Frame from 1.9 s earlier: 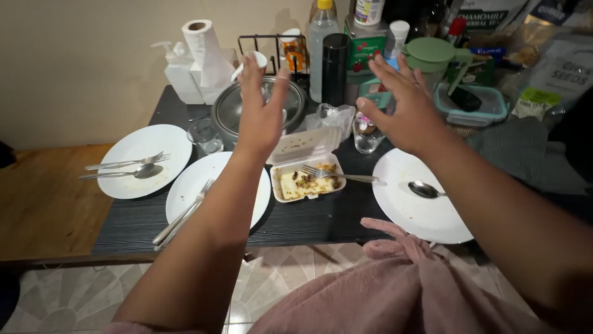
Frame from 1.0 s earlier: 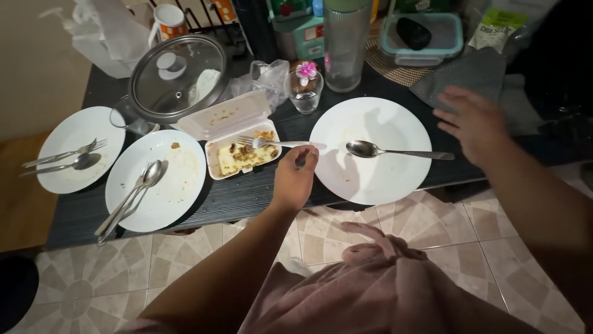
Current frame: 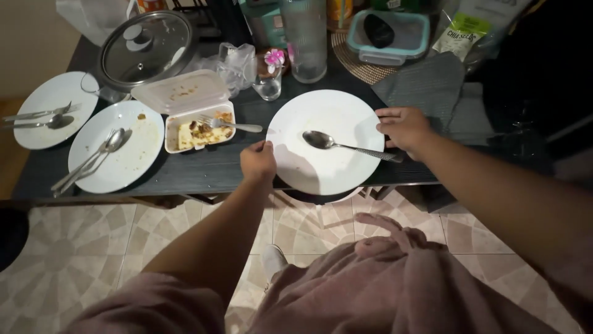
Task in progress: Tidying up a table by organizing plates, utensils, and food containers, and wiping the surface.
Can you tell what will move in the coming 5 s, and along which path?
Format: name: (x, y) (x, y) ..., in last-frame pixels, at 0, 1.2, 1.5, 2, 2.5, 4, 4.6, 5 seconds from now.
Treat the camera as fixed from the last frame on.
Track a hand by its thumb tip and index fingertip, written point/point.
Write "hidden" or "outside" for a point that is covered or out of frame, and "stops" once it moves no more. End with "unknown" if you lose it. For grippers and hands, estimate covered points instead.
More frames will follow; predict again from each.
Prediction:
white plate with spoon: (325, 142) (277, 123) (251, 132) (239, 130) (213, 126) (264, 145) (308, 147) (340, 157)
gray cleaning cloth: (424, 95) (423, 100) (400, 117) (374, 130) (344, 130) (382, 128) (421, 126) (423, 124)
left hand: (270, 143)/(267, 143) (200, 141)/(215, 128) (175, 157)/(191, 140) (162, 159)/(180, 140) (129, 160)/(154, 141) (188, 162)/(208, 147) (238, 156)/(253, 147) (277, 157)/(288, 151)
right hand: (377, 128)/(375, 116) (396, 126)/(406, 92) (368, 136)/(373, 110) (355, 152)/(351, 110) (315, 145)/(319, 116) (364, 143)/(367, 113) (397, 140)/(399, 113) (410, 136)/(411, 109)

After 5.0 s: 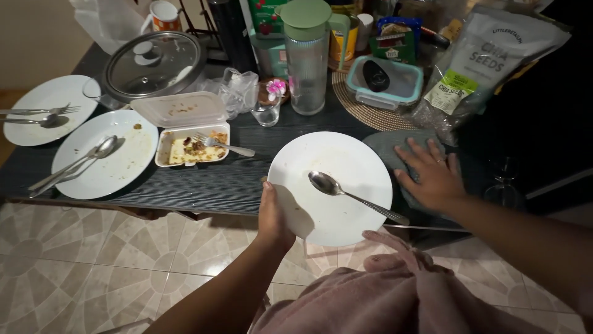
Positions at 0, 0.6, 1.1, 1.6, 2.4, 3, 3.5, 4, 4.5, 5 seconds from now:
white plate with spoon: (329, 188) (331, 183) (327, 185) (335, 184) (329, 177) (328, 174) (325, 169) (321, 168) (318, 178) (314, 177)
left hand: (265, 183)/(278, 176) (271, 170)/(283, 172) (274, 172)/(273, 176) (282, 176)/(281, 178) (268, 175)/(267, 174) (269, 174)/(268, 172) (267, 173)/(267, 171) (263, 169)/(265, 170) (256, 171)/(258, 169) (252, 171)/(253, 169)
right hand: (399, 173)/(402, 146) (396, 172)/(405, 147) (391, 178)/(397, 151) (388, 172)/(394, 145) (398, 172)/(403, 144) (391, 175)/(400, 149) (397, 179)/(401, 151) (384, 184)/(389, 157) (385, 183)/(393, 157) (393, 182)/(403, 154)

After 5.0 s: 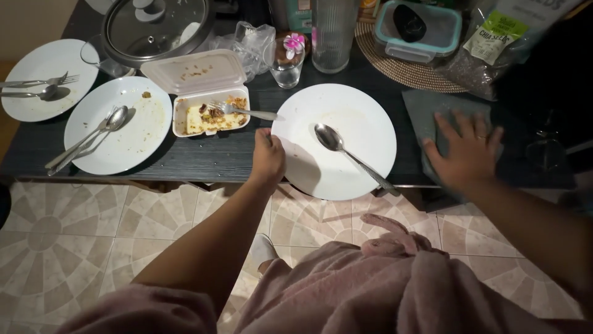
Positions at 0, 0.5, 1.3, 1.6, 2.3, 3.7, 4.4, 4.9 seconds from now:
white plate with spoon: (334, 141) (312, 161) (179, 132) (192, 131) (338, 131) (342, 126) stops
gray cleaning cloth: (448, 133) (427, 127) (319, 119) (390, 116) (481, 114) (472, 115) (454, 112) (363, 112)
left hand: (275, 135)/(275, 133) (240, 161)/(243, 155) (87, 166)/(98, 157) (100, 158)/(110, 150) (272, 132)/(275, 127) (191, 129)/(197, 122) (96, 121)/(105, 117) (64, 137)/(74, 132)
right hand: (425, 144)/(437, 115) (397, 138)/(409, 110) (302, 137)/(305, 103) (368, 124)/(372, 98) (484, 105)/(494, 95) (449, 108)/(460, 96) (434, 131)/(453, 108) unknown

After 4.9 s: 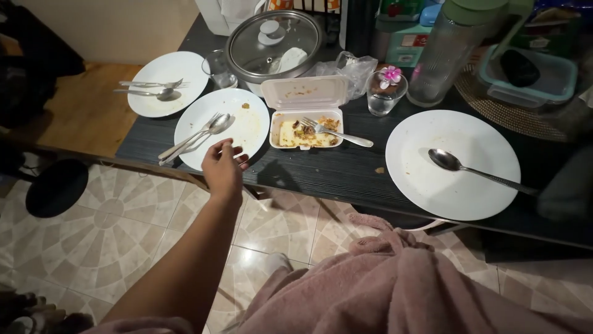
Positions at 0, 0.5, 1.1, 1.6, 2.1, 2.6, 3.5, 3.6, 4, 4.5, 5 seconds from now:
gray cleaning cloth: (532, 160) (412, 142) (356, 192) (274, 176) (274, 183) (302, 190) (288, 180) (278, 177) (309, 184) (315, 183) (322, 171)
left hand: (228, 144)/(232, 140) (253, 141)/(261, 134) (260, 182)/(269, 177) (230, 170)/(228, 158) (273, 202)/(273, 164) (272, 213)/(284, 166) (273, 225)/(281, 214) (273, 219)/(288, 204) (283, 181)/(294, 174) (292, 177)/(308, 170) (296, 211)/(309, 183)

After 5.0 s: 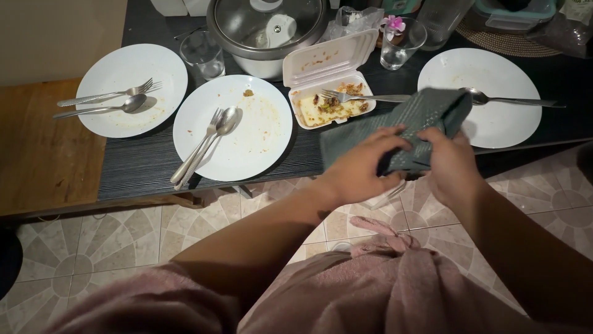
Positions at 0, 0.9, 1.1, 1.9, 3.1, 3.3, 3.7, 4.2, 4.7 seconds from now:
gray cleaning cloth: (403, 132) (361, 148) (347, 156) (252, 158) (229, 143) (222, 131) (228, 128) (226, 132) (223, 139)
stained white plate with fork and spoon: (233, 127) (228, 127) (225, 130) (98, 144) (30, 144) (48, 140) (56, 139) (64, 129) (65, 127)
left hand: (400, 179)/(405, 146) (226, 166)/(221, 177) (218, 173)/(212, 177) (85, 200)/(77, 195) (8, 201)/(8, 196) (25, 196)/(25, 192) (29, 194)/(30, 189) (30, 186)/(32, 181) (33, 182)/(34, 177)
right hand: (421, 130)/(420, 121) (344, 171)/(349, 137) (334, 178)/(335, 147) (236, 174)/(237, 148) (222, 152)/(206, 126) (209, 136)/(206, 109) (214, 131)/(211, 105) (206, 141)/(201, 113) (205, 147)/(205, 124)

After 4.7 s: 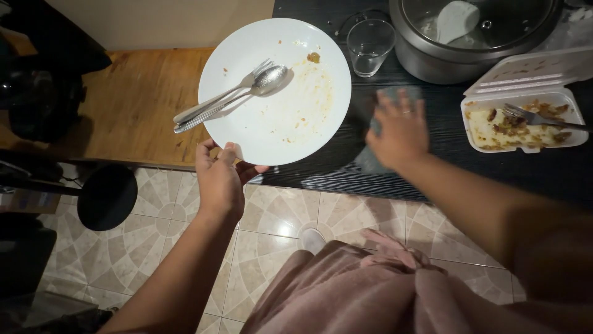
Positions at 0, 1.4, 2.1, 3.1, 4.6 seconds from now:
gray cleaning cloth: (391, 128) (400, 136) (401, 156) outside outside
stained white plate with fork and spoon: (274, 91) (280, 98) (287, 92) (381, 130) (377, 128)
left hand: (228, 144)/(223, 139) (233, 147)/(230, 143) (238, 144)/(233, 138) (343, 174)/(335, 169) (215, 87)/(221, 101)
right hand: (369, 134)/(371, 108) (377, 140)/(380, 109) (382, 167)/(377, 139) outside outside

